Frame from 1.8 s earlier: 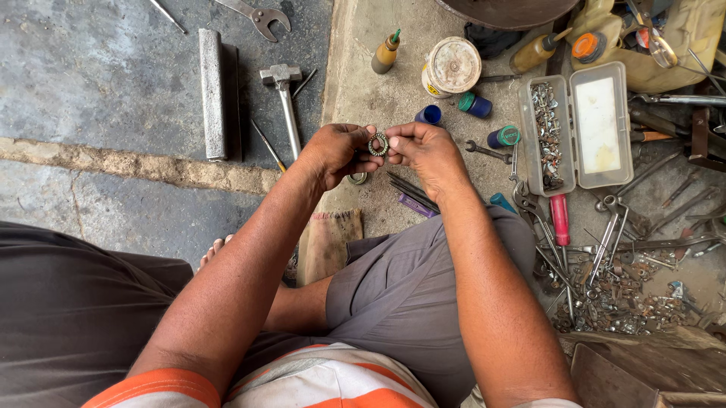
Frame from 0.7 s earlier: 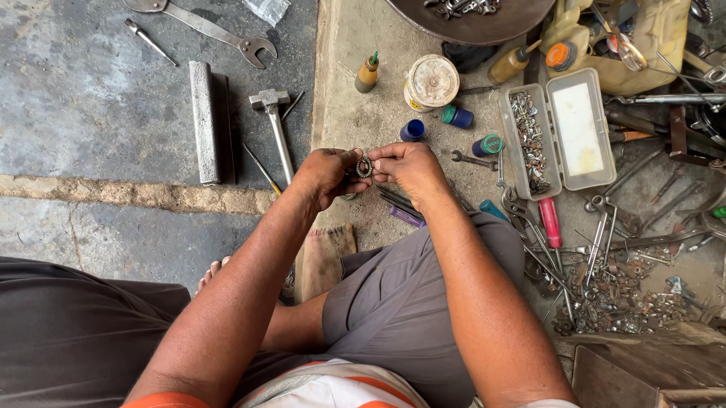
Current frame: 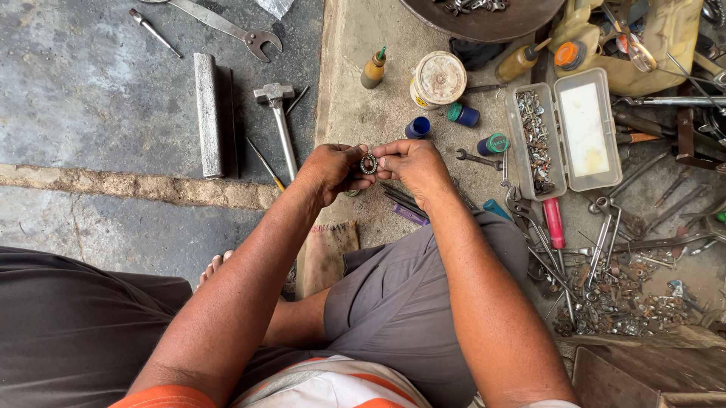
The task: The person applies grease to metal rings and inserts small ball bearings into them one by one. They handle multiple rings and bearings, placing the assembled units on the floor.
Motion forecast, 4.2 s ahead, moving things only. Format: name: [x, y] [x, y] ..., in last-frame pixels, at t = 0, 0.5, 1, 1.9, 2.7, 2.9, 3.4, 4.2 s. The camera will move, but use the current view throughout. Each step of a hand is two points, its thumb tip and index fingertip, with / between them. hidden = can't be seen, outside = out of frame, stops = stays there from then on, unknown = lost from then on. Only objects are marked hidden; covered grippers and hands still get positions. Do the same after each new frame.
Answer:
metal bearing ring: [369, 163] [370, 163] [369, 161] [371, 154] [371, 152] [374, 153] [374, 152] [360, 131]
bunch of small steel balls: hidden hidden hidden hidden hidden hidden [391, 152] [406, 148]
left hand: [361, 144]/[367, 159] [362, 144]/[369, 159] [364, 140]/[369, 157] [361, 134]/[368, 148] [365, 132]/[375, 147] [367, 134]/[374, 149] [365, 131]/[372, 145] [361, 109]/[344, 123]
right hand: [381, 160]/[376, 153] [381, 156]/[377, 152] [382, 154]/[377, 151] [390, 148]/[384, 143] [378, 150]/[376, 145] [374, 154]/[375, 146] [392, 136]/[380, 142] [409, 128]/[395, 136]

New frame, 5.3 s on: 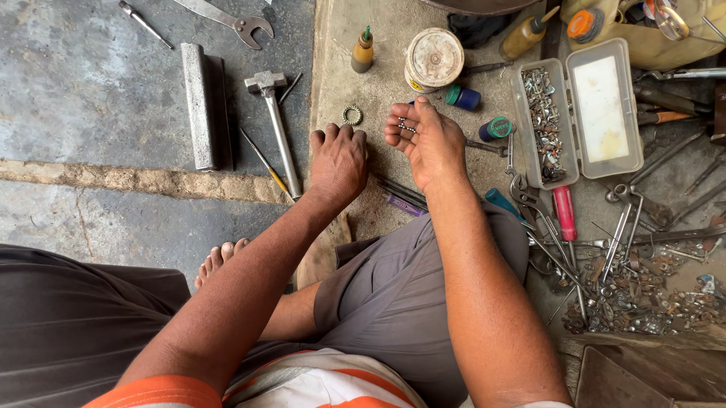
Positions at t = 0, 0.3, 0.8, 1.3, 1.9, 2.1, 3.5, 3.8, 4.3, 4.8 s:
metal bearing ring: [351, 147] [347, 145] [356, 149] [355, 147] [366, 147] stops
left hand: [360, 154]/[356, 144] [352, 153]/[342, 135] [348, 144]/[354, 149] [346, 136]/[353, 145] [358, 135]/[363, 148] [357, 134]/[362, 147] [356, 133]/[363, 144] stops
right hand: [422, 99]/[398, 111] [419, 101]/[395, 114] [374, 144]/[371, 139] [377, 146]/[373, 144] [379, 143]/[373, 136] [378, 143]/[373, 136] [378, 144]/[371, 135] [378, 142]/[374, 136] [378, 145]/[372, 138] [382, 140]/[374, 134]

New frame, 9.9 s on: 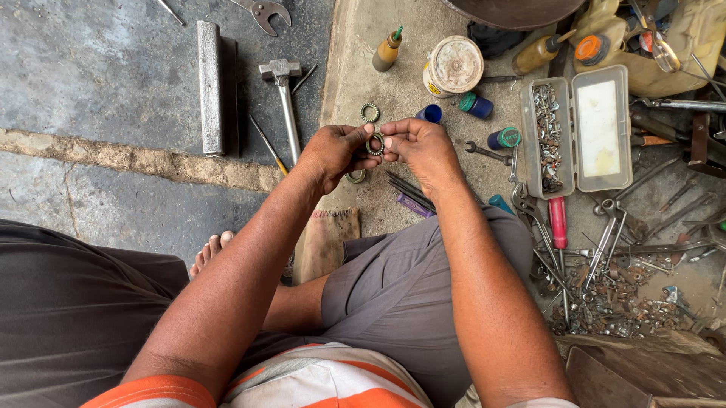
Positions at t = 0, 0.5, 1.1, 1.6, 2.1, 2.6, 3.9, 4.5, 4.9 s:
small blue bottle: [430, 114] [430, 114] [430, 114] [430, 114] [430, 114] [430, 114] [400, 117] [400, 119] [497, 105]
green bottle cap: hidden hidden hidden hidden hidden [433, 148] [417, 119] [472, 107] [503, 100]
left hand: [368, 124]/[375, 139] [368, 120]/[369, 138] [370, 130]/[377, 141] [373, 130]/[377, 142] [372, 126]/[379, 137] [379, 140]/[368, 144] [400, 136]/[398, 107] [395, 141]/[392, 105] [394, 140]/[388, 126]
right hand: [387, 140]/[384, 131] [394, 151]/[390, 146] [391, 141]/[384, 134] [393, 142]/[387, 131] [391, 139]/[389, 129] [452, 126]/[457, 114] [408, 135]/[420, 108] [401, 115]/[405, 128] [498, 108]/[504, 86]

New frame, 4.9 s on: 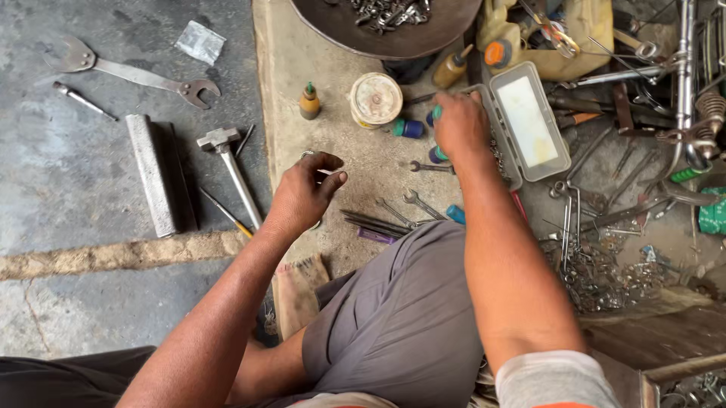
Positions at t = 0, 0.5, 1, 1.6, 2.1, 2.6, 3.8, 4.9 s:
small blue bottle with green cap: [408, 128] [408, 128] [396, 141] [409, 135] stops
small blue bottle: [437, 155] [437, 155] [437, 155] [435, 147] [344, 187] [321, 192] [326, 130] [361, 156]
green bottle cap: [442, 152] [442, 152] [442, 152] [439, 143] [355, 184] [381, 162] [375, 175] hidden
left hand: [344, 174]/[337, 162] [331, 156]/[328, 154] [339, 187]/[338, 186] [348, 186]/[347, 188] [335, 168]/[352, 169] [311, 154]/[343, 182] [334, 144]/[312, 126] [325, 207]/[296, 186]
right hand: [438, 118]/[437, 97] [418, 126]/[424, 115] [391, 146]/[401, 124] [426, 156]/[436, 135] [346, 192]/[367, 174] [376, 177]/[378, 149] [390, 147]/[378, 151] [357, 182]/[355, 181]

